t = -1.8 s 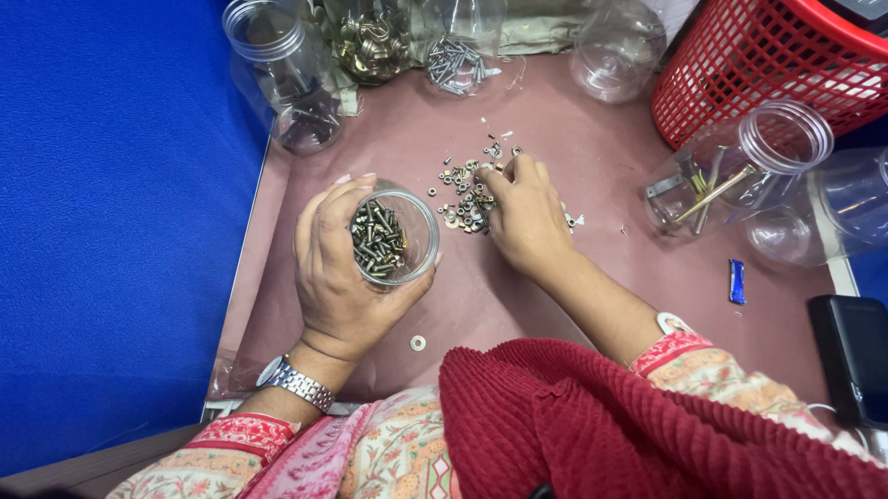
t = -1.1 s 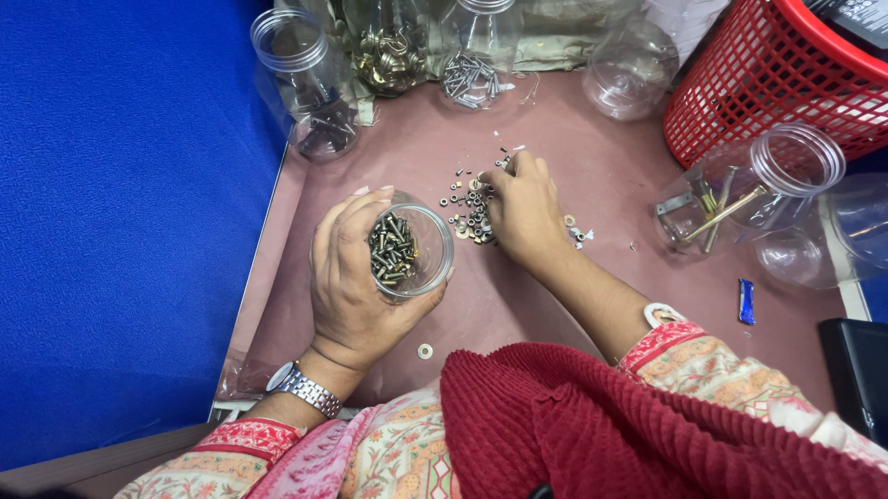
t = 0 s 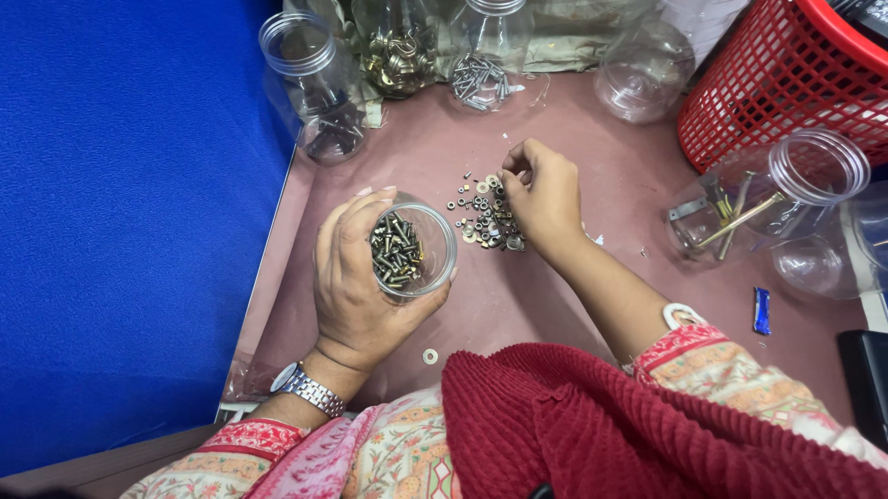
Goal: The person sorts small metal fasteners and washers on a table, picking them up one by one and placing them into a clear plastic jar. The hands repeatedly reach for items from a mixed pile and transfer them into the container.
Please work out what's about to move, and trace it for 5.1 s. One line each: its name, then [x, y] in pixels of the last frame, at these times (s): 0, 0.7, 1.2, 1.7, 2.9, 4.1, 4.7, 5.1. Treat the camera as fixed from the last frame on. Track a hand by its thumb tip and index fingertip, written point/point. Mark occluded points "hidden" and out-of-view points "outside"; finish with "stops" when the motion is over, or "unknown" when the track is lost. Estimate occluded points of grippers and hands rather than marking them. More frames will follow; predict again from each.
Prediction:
right hand: [503, 175]/[510, 169] [449, 235]/[453, 222] [442, 240]/[439, 217] [564, 261]/[551, 243] [598, 260]/[611, 224] [573, 200]/[561, 172] [528, 180]/[504, 160] [547, 210]/[517, 203]

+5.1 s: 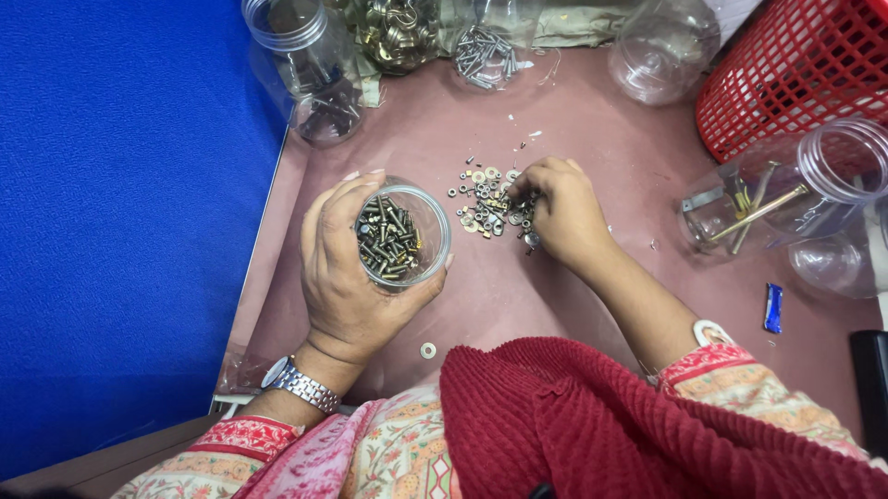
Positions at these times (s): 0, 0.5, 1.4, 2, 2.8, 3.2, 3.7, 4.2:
clear plastic jar of dark screws: [395, 233] [407, 233] [409, 240] stops
left hand: [438, 260]/[370, 182] [444, 261]/[385, 184] [446, 268]/[390, 197] [446, 269]/[396, 201] [446, 266]/[390, 197] [451, 272]/[403, 202] stops
right hand: [548, 201]/[517, 194] [559, 231]/[545, 201] [575, 234]/[547, 201] [530, 256]/[493, 215] [558, 247]/[531, 224] [548, 238]/[511, 188] [525, 228]/[493, 199] [498, 218]/[503, 209]

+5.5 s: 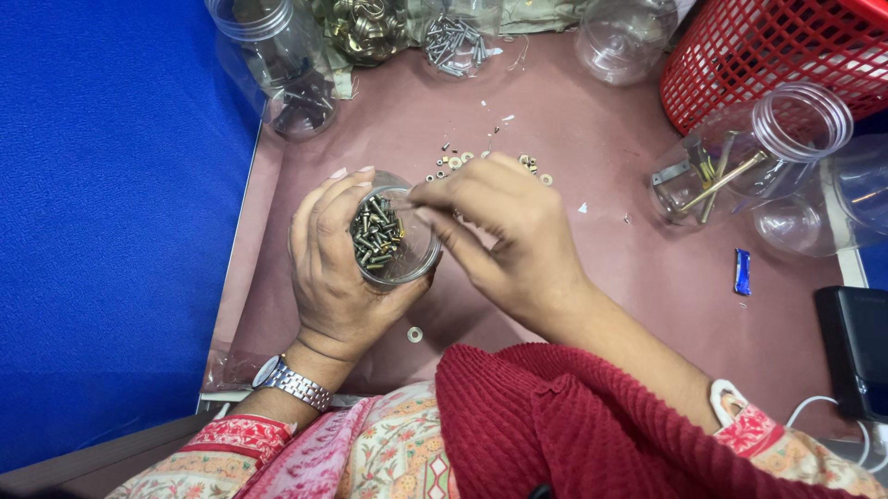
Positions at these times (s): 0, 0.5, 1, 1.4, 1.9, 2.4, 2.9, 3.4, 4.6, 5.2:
left hand: [428, 254]/[363, 187] [423, 254]/[356, 182] [424, 251]/[357, 181] [423, 253]/[355, 180] [424, 248]/[351, 175] [423, 252]/[351, 178] [415, 248]/[338, 174] [420, 244]/[343, 168] [426, 250]/[359, 175] [428, 255]/[360, 179]
right hand: [426, 216]/[422, 199] [531, 188]/[512, 153] [547, 202]/[514, 167] [552, 197]/[518, 168] [539, 216]/[515, 210] [502, 176]/[502, 169] [502, 170]/[503, 168] [510, 139]/[517, 123] [534, 163]/[534, 155] [511, 169]/[506, 166]

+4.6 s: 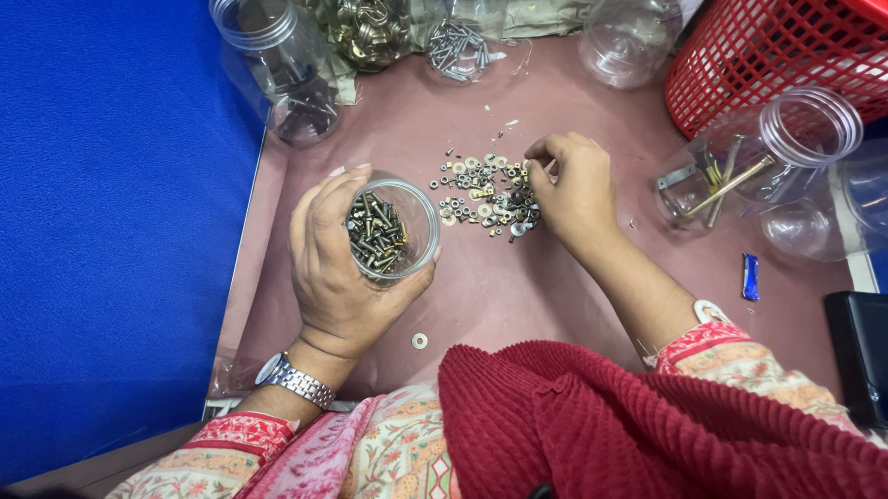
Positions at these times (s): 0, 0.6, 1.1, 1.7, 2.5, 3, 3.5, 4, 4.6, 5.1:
right hand: [534, 167]/[534, 160] [511, 173]/[507, 170] [503, 173]/[503, 170] [402, 205]/[426, 182] [526, 168]/[520, 157] [505, 139]/[501, 130] [503, 137]/[504, 134] [490, 156]/[483, 141] [382, 252]/[394, 223] [508, 199]/[502, 180]

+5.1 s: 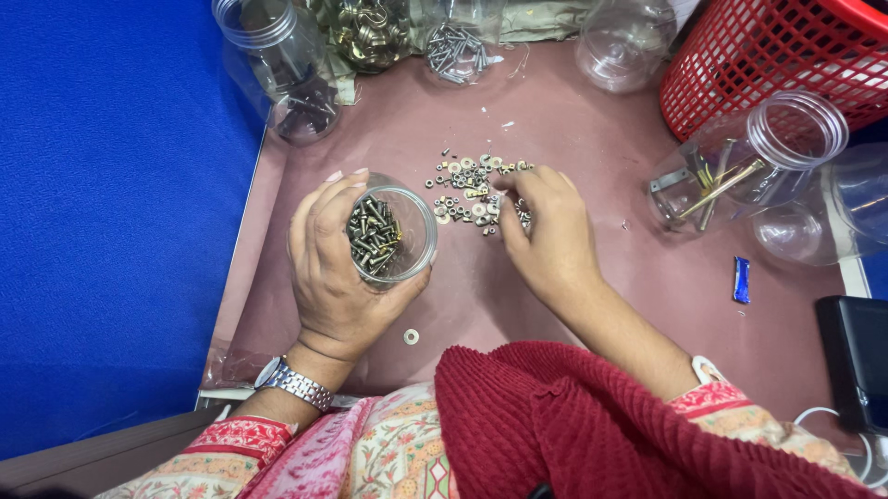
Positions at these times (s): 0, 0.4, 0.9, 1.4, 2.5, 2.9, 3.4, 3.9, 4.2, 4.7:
left hand: [422, 260]/[359, 188] [424, 260]/[362, 188] [415, 263]/[349, 187] [413, 256]/[343, 181] [424, 255]/[356, 186] [418, 252]/[349, 176] [426, 251]/[362, 183] [426, 254]/[363, 188] [423, 252]/[358, 185] [417, 237]/[346, 179]
right hand: [506, 199]/[500, 180] [492, 175]/[482, 162] [457, 154]/[458, 151] [462, 138]/[467, 133] [466, 180]/[463, 167] [554, 211]/[533, 181] [558, 204]/[557, 198] [540, 201]/[544, 197] [535, 171]/[542, 168] [400, 221]/[410, 201]

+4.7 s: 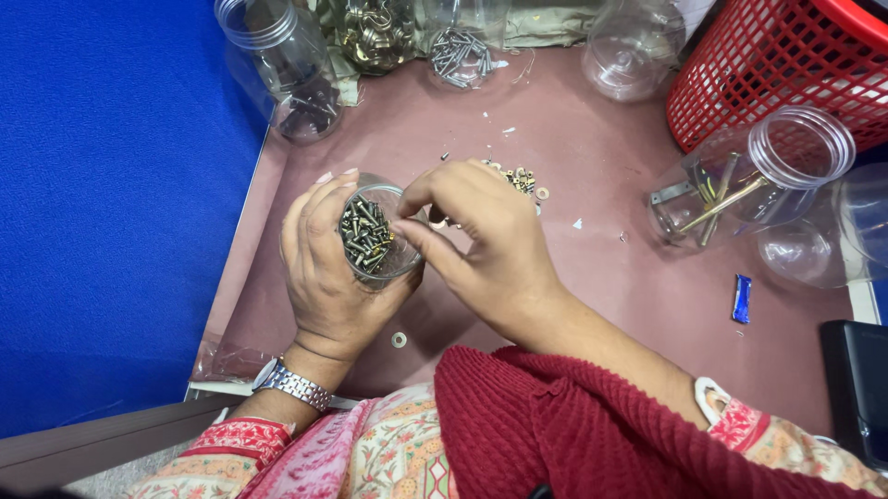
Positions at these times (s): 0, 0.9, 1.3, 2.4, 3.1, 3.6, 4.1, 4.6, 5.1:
clear plastic jar of dark screws: [375, 231] [342, 223] [328, 213] [295, 206] [288, 202] [296, 211] [292, 210] [285, 210] [282, 211]
left hand: [418, 242]/[348, 183] [391, 243]/[307, 172] [382, 232]/[294, 159] [350, 213]/[244, 149] [336, 220]/[233, 149] [349, 221]/[247, 161] [348, 223]/[241, 159] [341, 223]/[233, 157] [336, 222]/[231, 157]
right hand: [400, 226]/[410, 207] [498, 244]/[510, 208] [506, 258]/[523, 225] [527, 268]/[524, 234] [562, 234]/[541, 214] [546, 249]/[529, 231] [533, 243]/[540, 231] [511, 242]/[511, 230] [519, 240]/[525, 229]

